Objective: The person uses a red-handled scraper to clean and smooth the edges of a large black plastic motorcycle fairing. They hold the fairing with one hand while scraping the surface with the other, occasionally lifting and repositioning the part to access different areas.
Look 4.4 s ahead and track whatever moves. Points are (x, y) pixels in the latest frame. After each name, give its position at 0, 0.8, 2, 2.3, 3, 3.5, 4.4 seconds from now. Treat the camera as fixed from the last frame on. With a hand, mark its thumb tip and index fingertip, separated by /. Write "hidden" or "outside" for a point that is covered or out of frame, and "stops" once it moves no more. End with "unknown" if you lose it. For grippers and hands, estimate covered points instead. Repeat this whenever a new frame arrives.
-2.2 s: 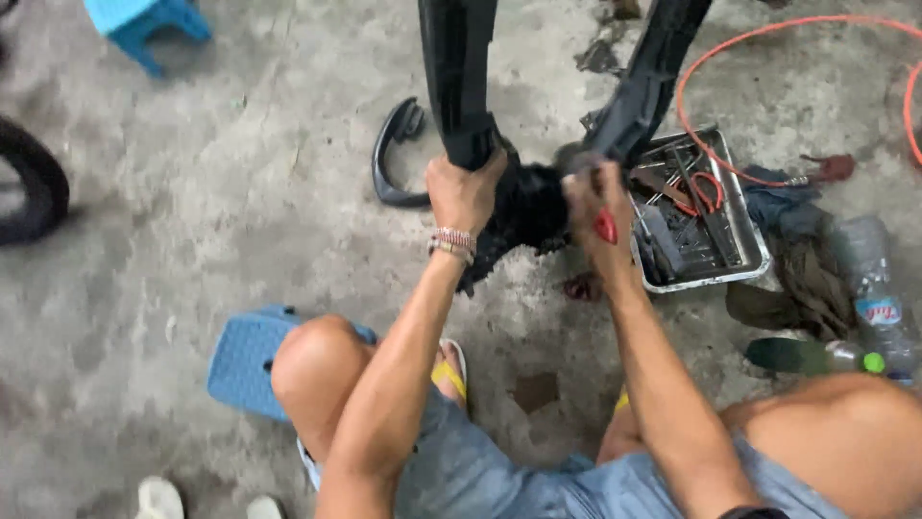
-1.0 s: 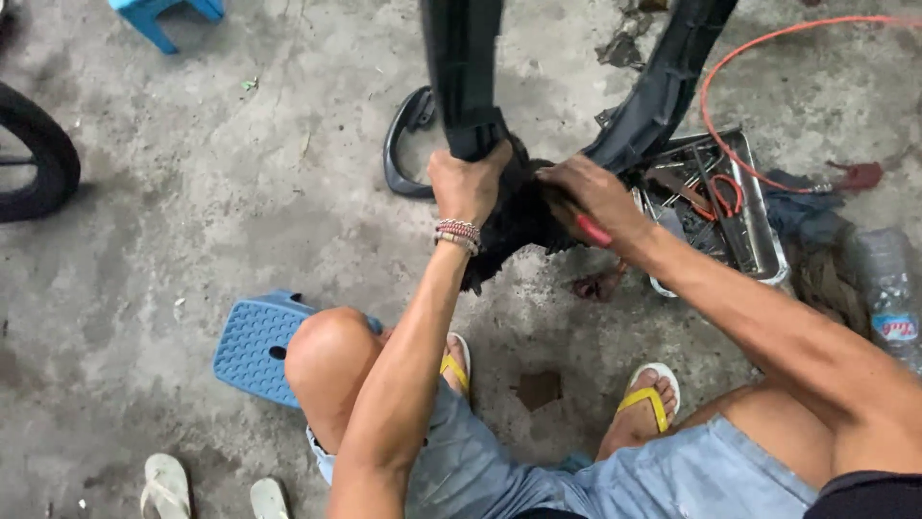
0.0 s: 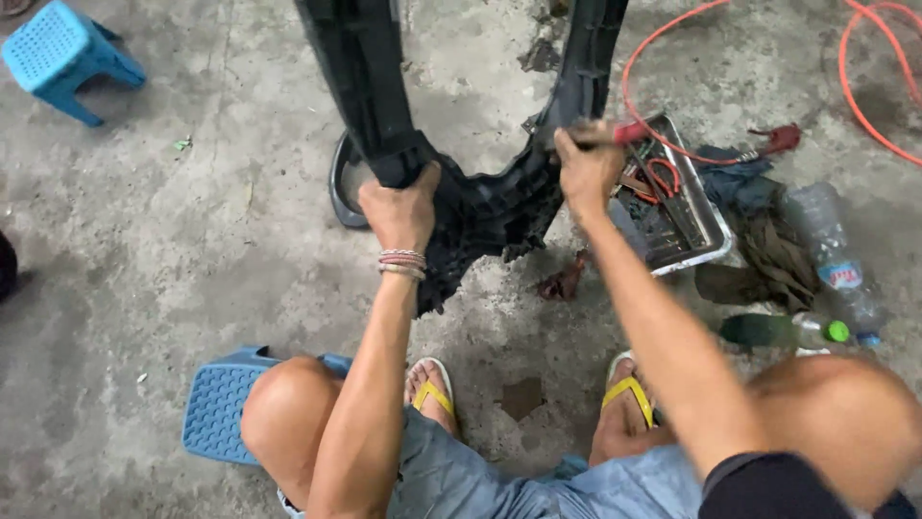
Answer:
large black plastic motorcycle fairing: (483, 206) (472, 216) (464, 229) (468, 228) (480, 220) (473, 218) (457, 217)
red-handled scraper brush: (605, 134) (606, 143) (497, 243) (523, 264) (618, 179) (562, 226) (517, 252)
left hand: (431, 169)/(420, 171) (428, 176)/(415, 180) (445, 183)/(430, 180) (440, 190)/(427, 189) (438, 174)/(426, 175) (440, 181)/(422, 178) (428, 184)/(406, 180)
right hand: (551, 139)/(562, 139) (535, 142)/(558, 148) (510, 226)/(485, 210) (506, 231)/(495, 215) (574, 169)/(583, 157) (530, 246)/(541, 231) (498, 259)/(512, 248)

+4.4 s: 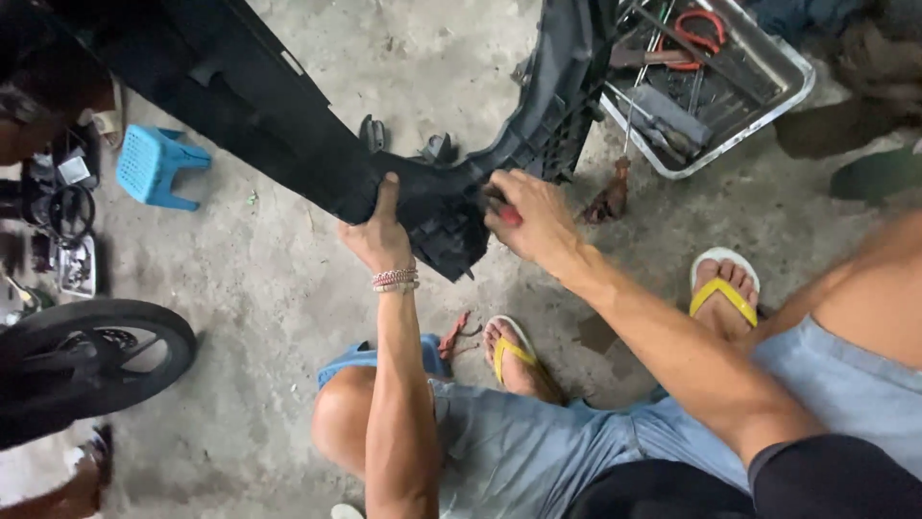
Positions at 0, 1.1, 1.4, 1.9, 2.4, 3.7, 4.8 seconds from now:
red-handled scraper brush: (501, 208) (507, 259) (542, 193) (466, 250) (568, 186) (575, 166) (565, 158)
left hand: (394, 176)/(376, 179) (395, 179)/(363, 177) (384, 174)/(355, 175) (334, 204)/(318, 184) (406, 160)/(372, 154) (400, 159)/(375, 163) (399, 164)/(370, 169)
right hand: (484, 221)/(496, 205) (468, 227)/(471, 215) (473, 193)/(477, 177) (454, 251)/(454, 225) (528, 185)/(529, 168) (536, 152)/(546, 137) (535, 156)/(541, 144)

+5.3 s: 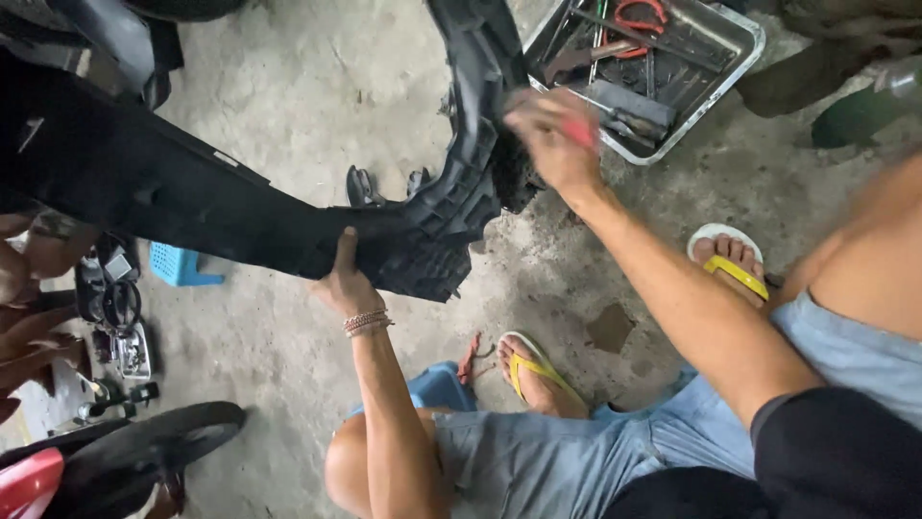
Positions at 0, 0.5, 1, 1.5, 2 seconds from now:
red-handled scraper brush: (559, 123) (521, 147) (512, 90) (586, 71) (530, 158)
right hand: (511, 120)/(514, 102) (497, 145)/(497, 127) (487, 131)/(492, 121) (528, 88)/(522, 80) (500, 159)/(501, 136)

